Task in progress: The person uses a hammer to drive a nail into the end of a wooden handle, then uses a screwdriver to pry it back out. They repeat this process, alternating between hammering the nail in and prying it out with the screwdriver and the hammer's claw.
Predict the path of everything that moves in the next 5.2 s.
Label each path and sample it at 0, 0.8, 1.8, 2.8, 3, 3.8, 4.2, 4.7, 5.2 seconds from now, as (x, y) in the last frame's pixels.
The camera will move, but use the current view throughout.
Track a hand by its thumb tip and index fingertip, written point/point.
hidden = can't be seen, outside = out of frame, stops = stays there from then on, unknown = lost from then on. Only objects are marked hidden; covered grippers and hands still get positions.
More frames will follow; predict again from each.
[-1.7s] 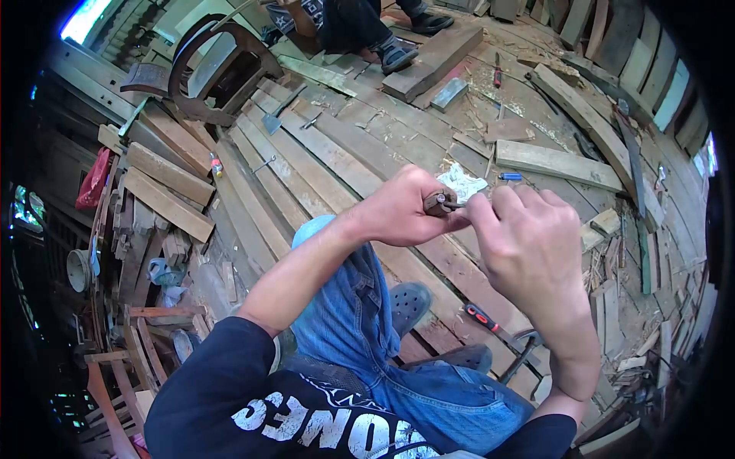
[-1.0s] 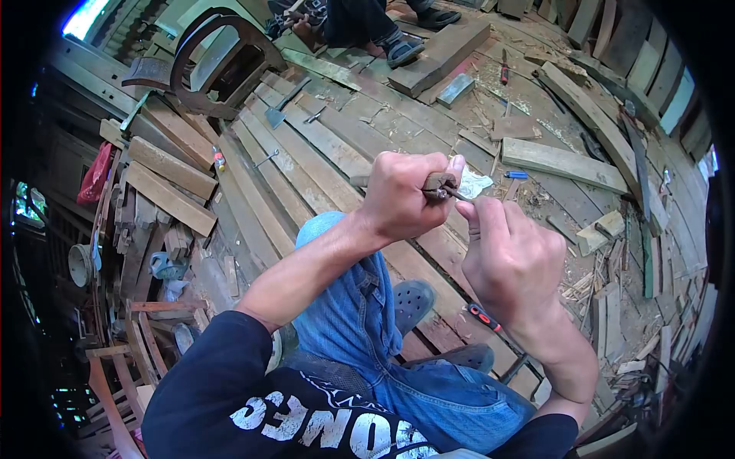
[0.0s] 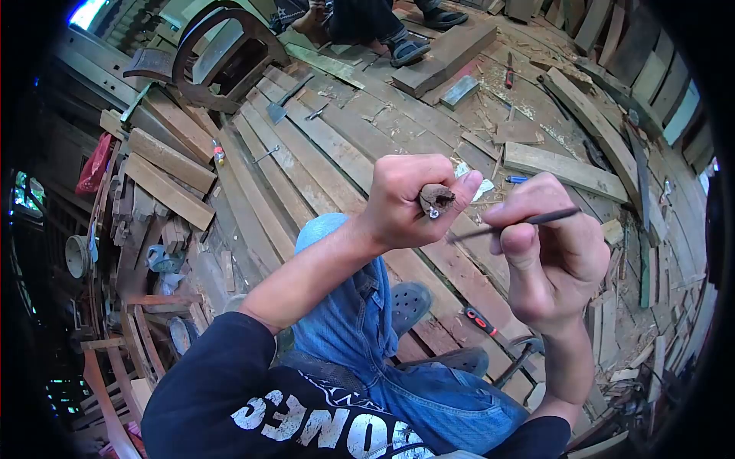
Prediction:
wooden handle: (435, 199) (521, 259) hidden (557, 293) hidden hidden hidden hidden hidden
thin dark metal rod (nail): (514, 225) (561, 268) hidden hidden hidden (554, 277) (541, 285) (534, 281) (528, 277)
claw hammer: (517, 360) (517, 360) (517, 360) (517, 360) (517, 360) (535, 361) (592, 345) (571, 304) (525, 308)
left hand: (475, 178)/(439, 197) (543, 270)/(530, 261) (556, 324)/(567, 315) (571, 295)/(558, 292) (573, 304)/(549, 300) (566, 275)/(548, 282) (547, 285)/(525, 286) (537, 285)/(524, 289) (536, 283)/(514, 289)
right hand: (502, 230)/(496, 213) (546, 268)/(556, 263) (539, 315)/(545, 310) (525, 294)/(540, 282) (516, 295)/(528, 280) (524, 369)/(522, 376) (575, 363)/(573, 360) (556, 331)/(556, 335) (503, 300)/(512, 308)

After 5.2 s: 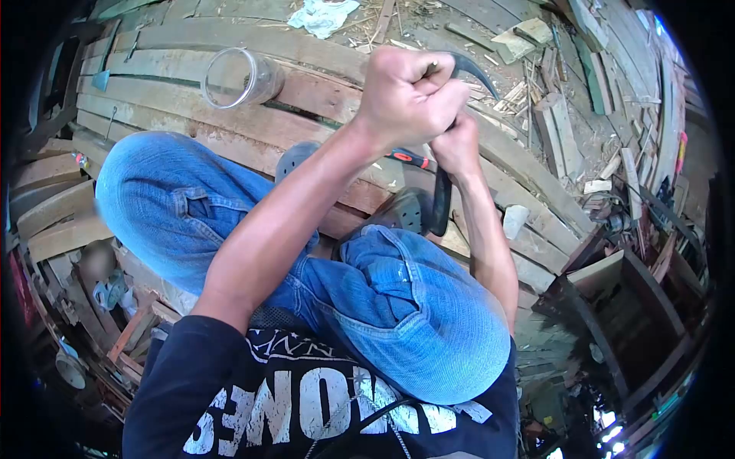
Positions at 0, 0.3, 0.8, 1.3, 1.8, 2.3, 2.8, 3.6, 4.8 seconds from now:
thin dark metal rod (nail): (432, 69) (458, 61) (505, 64) (525, 90) (539, 101) (546, 108) (548, 111) (545, 110) (540, 108)
claw hammer: (450, 120) (429, 182) (454, 165) (463, 165) (472, 174) (623, 173) (646, 179) (642, 172) (636, 171)
left hand: (452, 76)/(413, 94) (478, 81)/(440, 82) (518, 84)/(483, 82) (528, 101)/(496, 96) (542, 113)/(516, 105) (553, 117)/(547, 118) (553, 118)/(530, 115) (548, 118)/(525, 113) (553, 117)/(532, 114)
right hand: (417, 122)/(435, 128) (397, 102)/(405, 105) (436, 85)/(443, 84) (448, 95)/(448, 99) (459, 109)/(460, 112) (628, 198)/(595, 209) (640, 201)/(615, 229) (645, 195)/(625, 231) (655, 191)/(632, 212)

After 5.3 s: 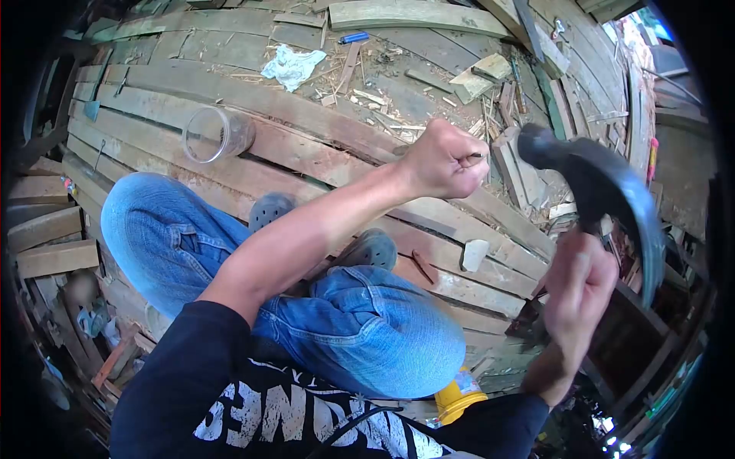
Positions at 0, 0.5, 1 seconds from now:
claw hammer: (591, 204) (593, 200) (546, 211)
right hand: (564, 223)/(549, 252) (585, 232)/(562, 264) (552, 225)/(547, 249)

